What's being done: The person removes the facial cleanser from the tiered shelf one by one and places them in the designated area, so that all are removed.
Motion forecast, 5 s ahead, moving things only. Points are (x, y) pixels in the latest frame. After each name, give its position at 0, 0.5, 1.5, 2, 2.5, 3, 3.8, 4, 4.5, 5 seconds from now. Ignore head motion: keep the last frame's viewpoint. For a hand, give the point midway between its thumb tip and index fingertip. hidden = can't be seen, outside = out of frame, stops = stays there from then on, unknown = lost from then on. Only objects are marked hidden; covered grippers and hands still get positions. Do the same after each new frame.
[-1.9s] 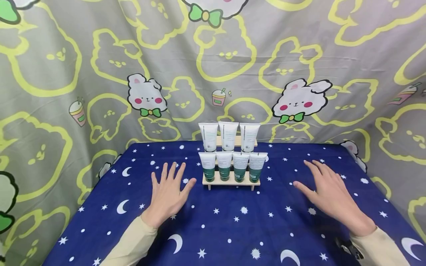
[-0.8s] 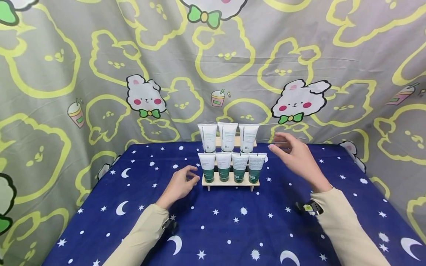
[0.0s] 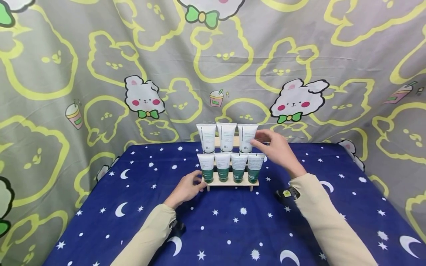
tall white cleanser tube with green cap: (246, 141) (246, 141) (274, 137) (274, 150) (271, 162) (268, 168) (265, 178) (266, 179) (264, 178) (264, 175)
right hand: (254, 138) (250, 138) (279, 132) (281, 142) (276, 154) (272, 159) (268, 169) (268, 171) (267, 170) (277, 154)

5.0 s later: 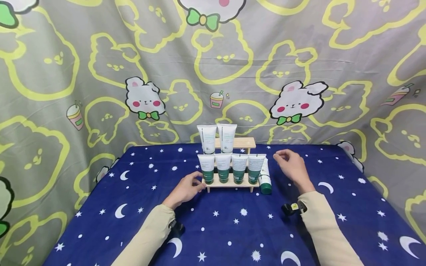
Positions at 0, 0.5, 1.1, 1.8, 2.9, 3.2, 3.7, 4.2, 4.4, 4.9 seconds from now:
tall white cleanser tube with green cap: (226, 141) (226, 141) (226, 141) (227, 141) (235, 139) (243, 139) (261, 139) (273, 146) (275, 148) (277, 158)
right hand: (277, 155) (266, 140) (248, 129) (232, 127) (239, 128) (248, 127) (269, 128) (283, 131) (288, 134) (288, 145)

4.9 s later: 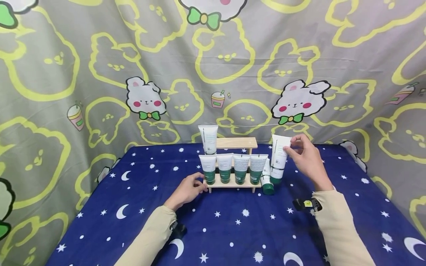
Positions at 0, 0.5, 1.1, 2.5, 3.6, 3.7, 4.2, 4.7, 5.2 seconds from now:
tall white cleanser tube with green cap: (279, 158) (280, 165) (279, 172) (277, 178) stops
right hand: (291, 145) (291, 150) (284, 157) (280, 167) (280, 167) (281, 165) (282, 149) (275, 138) (249, 131)

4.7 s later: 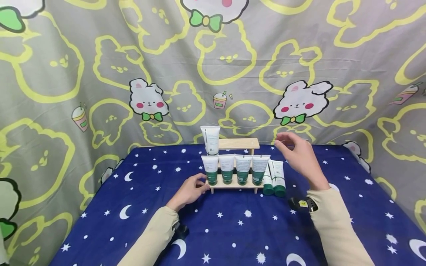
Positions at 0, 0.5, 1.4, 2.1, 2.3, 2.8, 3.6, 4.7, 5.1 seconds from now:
tall white cleanser tube with green cap: (211, 143) (211, 143) (211, 142) (209, 142) (210, 142) (211, 142) (230, 139) (267, 142) (281, 146)
right hand: (277, 139) (251, 131) (213, 130) (210, 134) (209, 136) (211, 137) (232, 132) (275, 136) (290, 136)

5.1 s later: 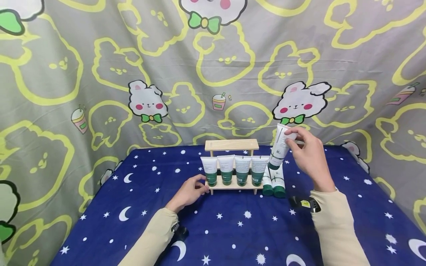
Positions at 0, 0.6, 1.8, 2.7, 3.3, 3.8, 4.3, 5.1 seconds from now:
tall white cleanser tube with green cap: (280, 146) (297, 149) (295, 171) (290, 181) (290, 181) (290, 180) (289, 181) (290, 185)
right hand: (288, 136) (307, 138) (300, 154) (294, 167) (294, 171) (292, 170) (293, 168) (293, 147)

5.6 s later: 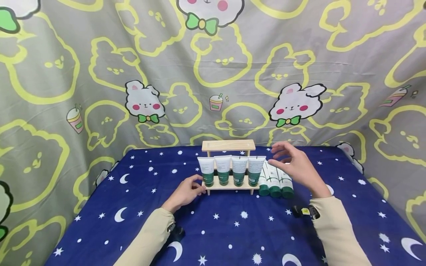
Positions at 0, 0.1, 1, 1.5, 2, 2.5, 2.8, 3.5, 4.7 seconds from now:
short white and green cleanser tube: (255, 171) (255, 171) (254, 171) (260, 168) (273, 162) (290, 158) (298, 161) (301, 170) (297, 178)
right hand: (272, 154) (269, 157) (259, 164) (265, 163) (280, 158) (297, 152) (305, 154) (307, 162) (305, 169)

